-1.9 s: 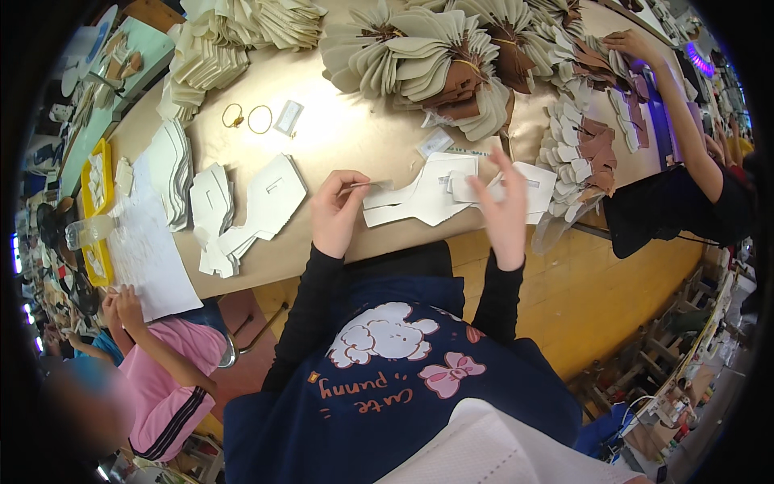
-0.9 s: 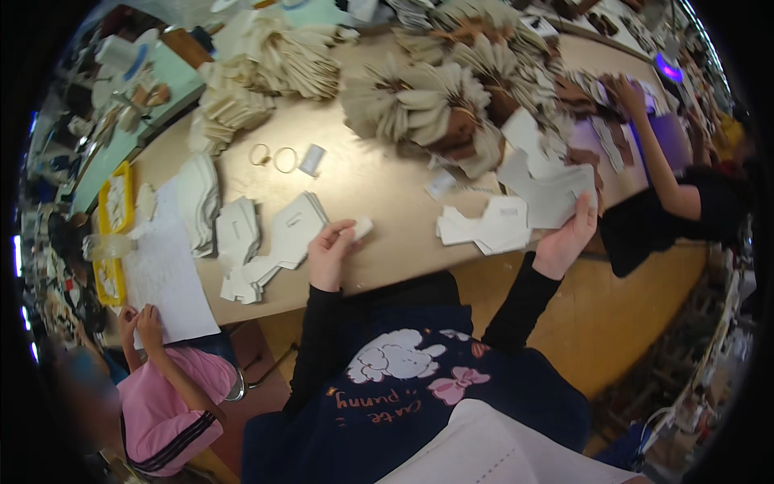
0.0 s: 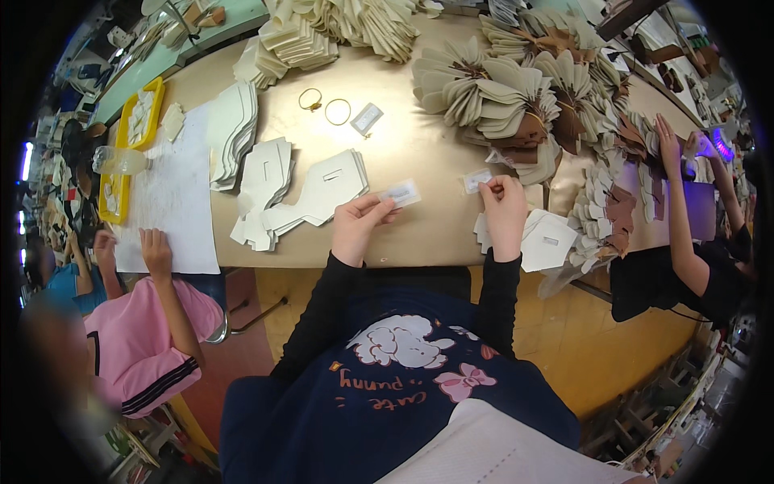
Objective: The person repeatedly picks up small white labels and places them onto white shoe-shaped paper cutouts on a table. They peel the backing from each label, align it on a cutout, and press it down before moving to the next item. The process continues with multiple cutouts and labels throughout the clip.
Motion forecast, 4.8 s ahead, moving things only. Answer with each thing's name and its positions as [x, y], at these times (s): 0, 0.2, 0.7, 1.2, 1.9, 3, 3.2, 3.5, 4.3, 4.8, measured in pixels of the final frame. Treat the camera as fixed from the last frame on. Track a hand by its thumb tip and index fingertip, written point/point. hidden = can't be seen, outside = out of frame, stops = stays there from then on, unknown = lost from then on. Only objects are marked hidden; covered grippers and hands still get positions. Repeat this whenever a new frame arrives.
small white label: [400, 194] [396, 194] [415, 235] [402, 211] [419, 201] stops
small white label: [478, 181] [479, 180] [443, 162] [390, 124] stops
white shoe-shaped cutout: [331, 181] [331, 181] [331, 181] [331, 181] [349, 195] [423, 239] stops
left hand: [388, 200]/[393, 196] [382, 202]/[389, 198] [403, 228]/[402, 224] [379, 206]/[374, 191] [335, 194]/[334, 186] [409, 223]/[405, 218] [411, 223]/[407, 218] [414, 222]/[409, 217] [415, 225]/[409, 218] [408, 226]/[402, 210]
right hand: [481, 186]/[493, 175] [478, 186]/[492, 168] [452, 164]/[455, 154] [414, 221]/[412, 202] [418, 227]/[419, 200] [439, 236]/[443, 231] [439, 239]/[441, 231] [441, 240]/[444, 231] [439, 244]/[443, 237] [446, 229]/[445, 221]

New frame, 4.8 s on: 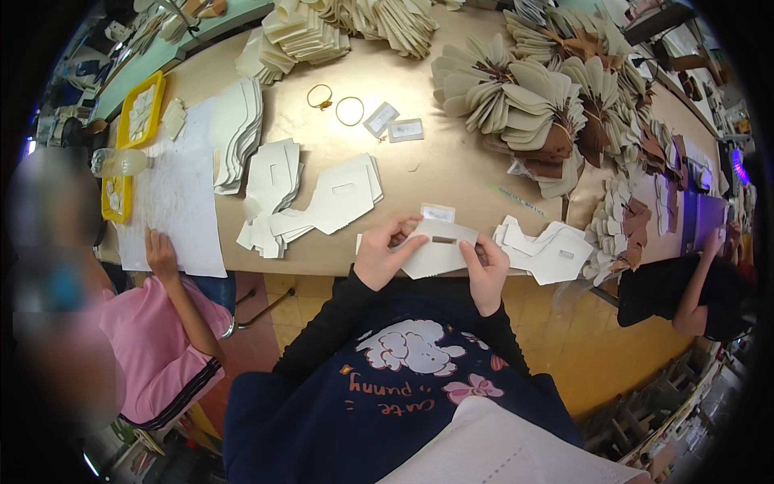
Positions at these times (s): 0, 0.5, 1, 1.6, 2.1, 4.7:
white shoe-shaped cutout: [438, 248] [434, 221] stops
left hand: [423, 239]/[416, 222] [420, 218]/[413, 207] [419, 219]/[413, 211] [420, 219]/[413, 212] [420, 219]/[414, 212] [420, 214]/[416, 205]
right hand: [462, 242]/[461, 233] [458, 223]/[460, 217] [455, 227]/[458, 222] [455, 227]/[457, 222] unknown

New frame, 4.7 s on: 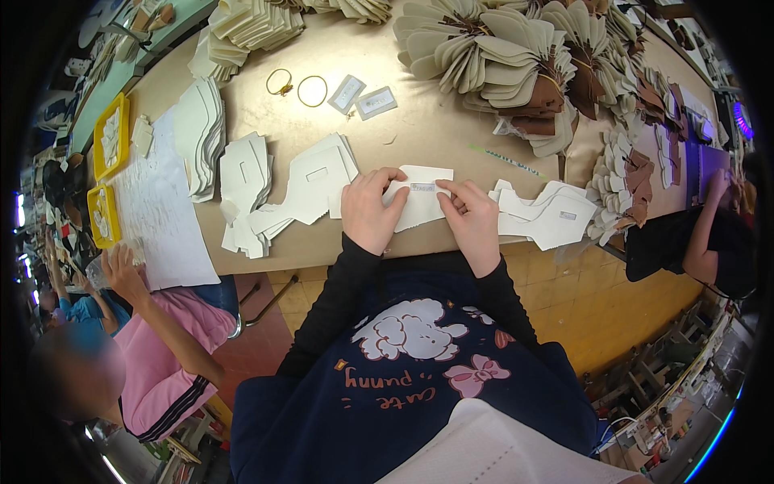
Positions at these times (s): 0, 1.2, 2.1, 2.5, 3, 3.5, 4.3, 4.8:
small white label: [422, 186] [418, 186] [427, 212] [435, 220] [433, 218] [428, 214] [437, 206] [436, 212]
white shoe-shaped cutout: [421, 196] [419, 195] [424, 218] [431, 223] [430, 222] [426, 220] stops
left hand: [404, 188]/[400, 179] [402, 197]/[407, 181] [410, 219]/[390, 162] [427, 236]/[389, 153] [426, 235]/[385, 155] [422, 228]/[394, 163] [432, 205]/[386, 147] [429, 209]/[384, 159]

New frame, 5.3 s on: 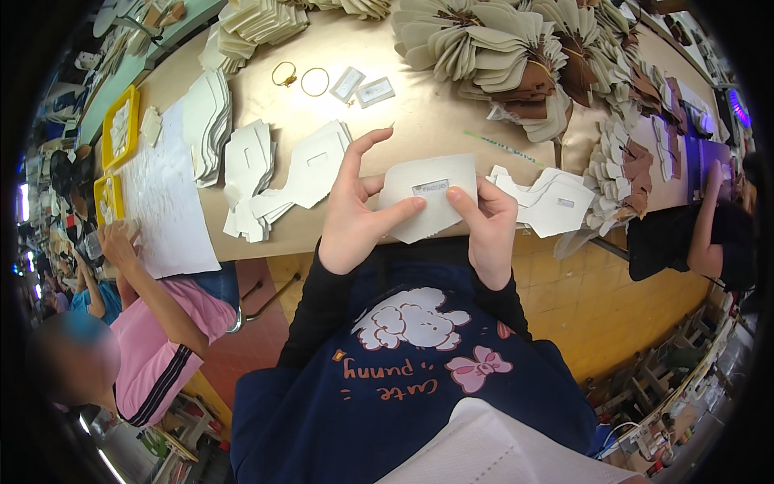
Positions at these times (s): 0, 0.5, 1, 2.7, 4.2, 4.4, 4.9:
small white label: [431, 186] [425, 189] [418, 198] hidden hidden hidden hidden
white shoe-shaped cutout: [429, 197] [423, 199] [415, 204] [560, 203] stops
white shoe-shaped cutout: [318, 163] [318, 163] [318, 163] [319, 170] [406, 224] stops
left hand: [422, 203]/[387, 133] [412, 199]/[405, 153] [400, 235]/[416, 203] [344, 163]/[313, 139] [346, 101]/[340, 91] [332, 96]/[326, 88] [338, 94]/[331, 95]
right hand: [447, 189]/[442, 181] [439, 203]/[440, 197] [447, 251]/[430, 209] [606, 193]/[611, 177] [466, 227]/[459, 195] [457, 232]/[448, 200] [455, 232]/[444, 201]

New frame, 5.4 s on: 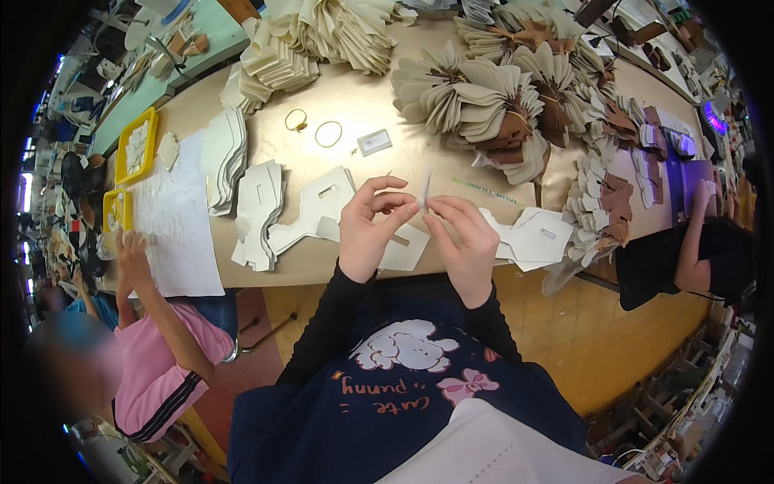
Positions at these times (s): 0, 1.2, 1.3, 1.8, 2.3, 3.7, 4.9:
small white label: [424, 194] [437, 217] [439, 220] [432, 224] [434, 228] [463, 218] [433, 221]
left hand: [413, 206]/[403, 184] [422, 225]/[408, 208] [426, 229]/[417, 213] [433, 239]/[430, 233] [431, 241]/[423, 244] [440, 214]/[442, 211] [419, 218]/[420, 215]
right hand: [428, 218]/[433, 202] [452, 216]/[453, 213] [459, 217]/[460, 216] [434, 233]/[434, 219] [445, 227]/[443, 224] [457, 226]/[460, 200] [440, 220]/[439, 211]

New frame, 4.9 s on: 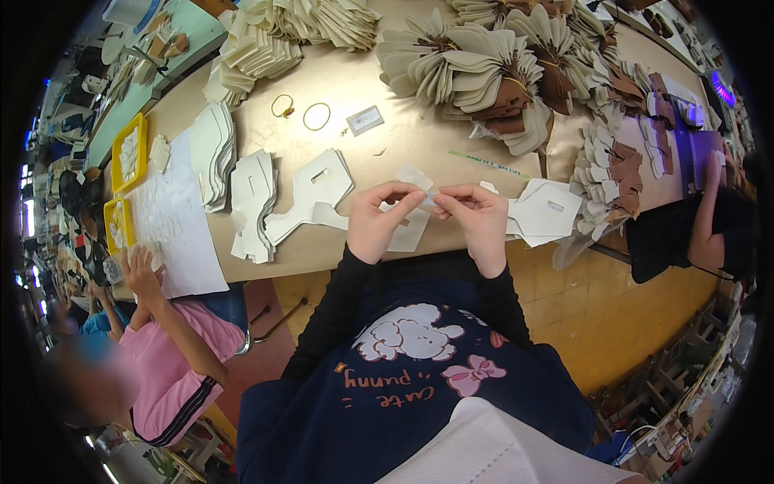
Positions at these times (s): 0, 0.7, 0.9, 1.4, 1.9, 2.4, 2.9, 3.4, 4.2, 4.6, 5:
small white label: [429, 201] [460, 198] [463, 197] [460, 195] [449, 190] [406, 184] stops
translucent label backing: [414, 177] [419, 184] [417, 182] [419, 186] [412, 184] [399, 190] [398, 191] [403, 186] [410, 179] stops
left hand: [418, 197]/[418, 193] [406, 185]/[417, 171] [398, 194]/[407, 177] [410, 178]/[414, 166] [385, 185]/[394, 179] [377, 202]/[390, 192] [377, 200]/[390, 192] [377, 197]/[396, 183] [378, 200]/[397, 184] [379, 203]/[401, 188] [378, 202]/[398, 191]
right hand: [440, 197]/[438, 188] [466, 197]/[464, 182] [464, 199]/[461, 184] [458, 197]/[456, 190] [441, 190]/[440, 184] [406, 182]/[406, 182] [408, 182]/[409, 183] [406, 181]/[408, 182] [422, 186]/[422, 181] stops

